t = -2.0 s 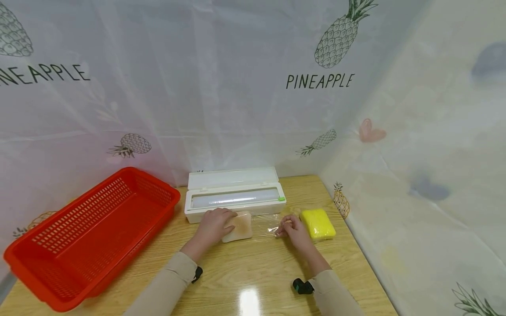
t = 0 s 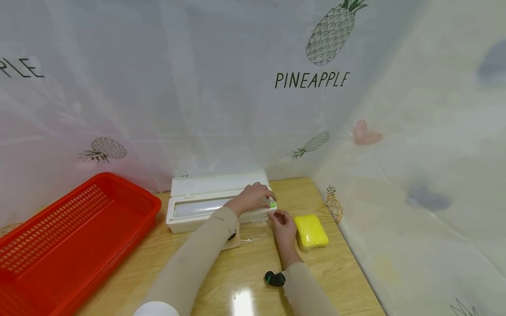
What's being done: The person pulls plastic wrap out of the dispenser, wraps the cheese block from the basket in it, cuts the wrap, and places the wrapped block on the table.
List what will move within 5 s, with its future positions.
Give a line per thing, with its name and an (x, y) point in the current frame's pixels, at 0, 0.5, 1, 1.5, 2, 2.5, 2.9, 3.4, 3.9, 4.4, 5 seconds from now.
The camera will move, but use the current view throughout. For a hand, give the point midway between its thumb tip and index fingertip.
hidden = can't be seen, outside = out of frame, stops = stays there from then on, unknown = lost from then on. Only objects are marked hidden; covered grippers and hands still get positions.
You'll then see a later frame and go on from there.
clear plastic wrap sheet: (247, 231) (246, 231) (245, 230) (245, 230) (243, 230) (241, 230) (229, 232) (224, 234) stops
green slide cutter of the wrap dispenser: (273, 205) (272, 204) (270, 205) (268, 206) (267, 206) (265, 206) (243, 207) (213, 212) (196, 214) (184, 215) (172, 218)
left hand: (274, 207) (274, 207) (271, 209) (269, 209) (267, 210) (263, 211) (242, 214) (212, 218) (192, 219) (180, 220) (169, 223)

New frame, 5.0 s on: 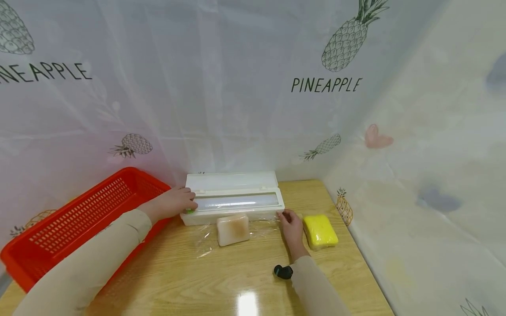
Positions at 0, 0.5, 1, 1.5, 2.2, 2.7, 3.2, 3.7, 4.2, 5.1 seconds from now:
toast-shaped beige block: (233, 230) (233, 230) (233, 230) (233, 230) (233, 230) (233, 230) (233, 229) (235, 238) (234, 249) (234, 257)
clear plastic wrap sheet: (236, 230) (235, 229) (234, 230) (235, 230) (234, 230) (233, 229) (232, 228) (234, 239) (234, 249) (235, 257)
left hand: (188, 215) (186, 213) (186, 225) (184, 234) (198, 253) (196, 235) (196, 235) (195, 238) (189, 254) (194, 238)
right hand: (281, 215) (281, 214) (281, 213) (281, 217) (275, 233) (270, 228) (271, 228) (275, 232) (280, 254) (283, 253)

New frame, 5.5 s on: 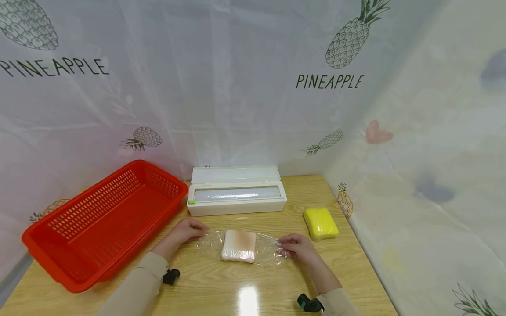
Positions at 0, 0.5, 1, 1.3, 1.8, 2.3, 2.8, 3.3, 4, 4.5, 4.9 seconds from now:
left hand: (205, 235) (200, 227) (225, 255) (232, 266) (228, 249) (232, 252) (232, 252) (228, 258) (230, 292) (234, 268) (231, 249)
right hand: (282, 247) (285, 238) (254, 236) (245, 242) (245, 241) (252, 253) (256, 262) (250, 279) (252, 292) (251, 268) (251, 249)

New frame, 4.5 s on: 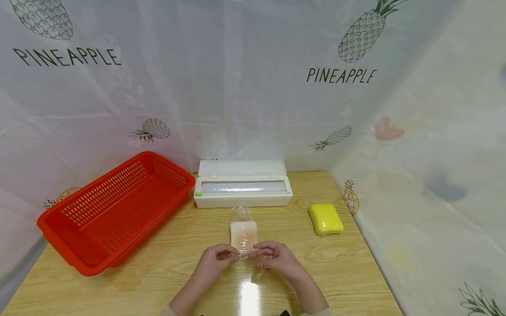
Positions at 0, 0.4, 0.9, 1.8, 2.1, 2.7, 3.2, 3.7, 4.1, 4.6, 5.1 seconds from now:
toast-shaped beige block: (244, 239) (244, 239) (244, 239) (245, 239) (247, 238) (248, 236) (243, 228) (225, 223) (229, 231) (243, 237) (249, 228)
clear plastic wrap sheet: (244, 236) (244, 234) (244, 234) (244, 234) (247, 233) (247, 230) (242, 223) (231, 222) (234, 239) (244, 245) (249, 236)
left hand: (240, 261) (237, 241) (237, 233) (239, 242) (242, 243) (245, 240) (238, 234) (207, 218) (220, 217) (239, 220) (228, 245)
right hand: (257, 261) (257, 242) (255, 237) (252, 240) (253, 239) (252, 240) (252, 240) (261, 242) (263, 241) (253, 242) (259, 232)

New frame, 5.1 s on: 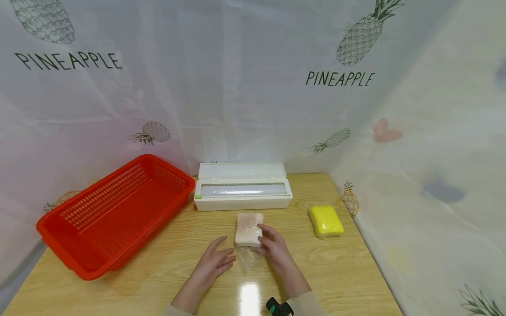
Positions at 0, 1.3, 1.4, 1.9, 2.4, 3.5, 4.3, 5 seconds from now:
toast-shaped beige block: (249, 230) (252, 230) (252, 230) (252, 230) (252, 230) (252, 230) (252, 233) (244, 244)
left hand: (228, 248) (239, 276) (239, 276) (240, 274) (241, 245) (242, 232) (244, 236) (236, 229)
right hand: (259, 234) (263, 273) (263, 273) (265, 273) (268, 246) (258, 238) (261, 234) (253, 229)

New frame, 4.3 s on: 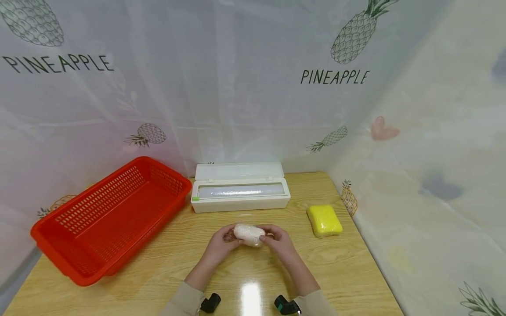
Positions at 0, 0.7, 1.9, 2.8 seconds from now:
toast-shaped beige block: (249, 234) (241, 245) (236, 236) hidden
clear plastic wrap sheet: (249, 234) (241, 245) (236, 236) hidden
left hand: (242, 237) (234, 230) (233, 223) unknown
right hand: (258, 235) (250, 230) (245, 225) unknown

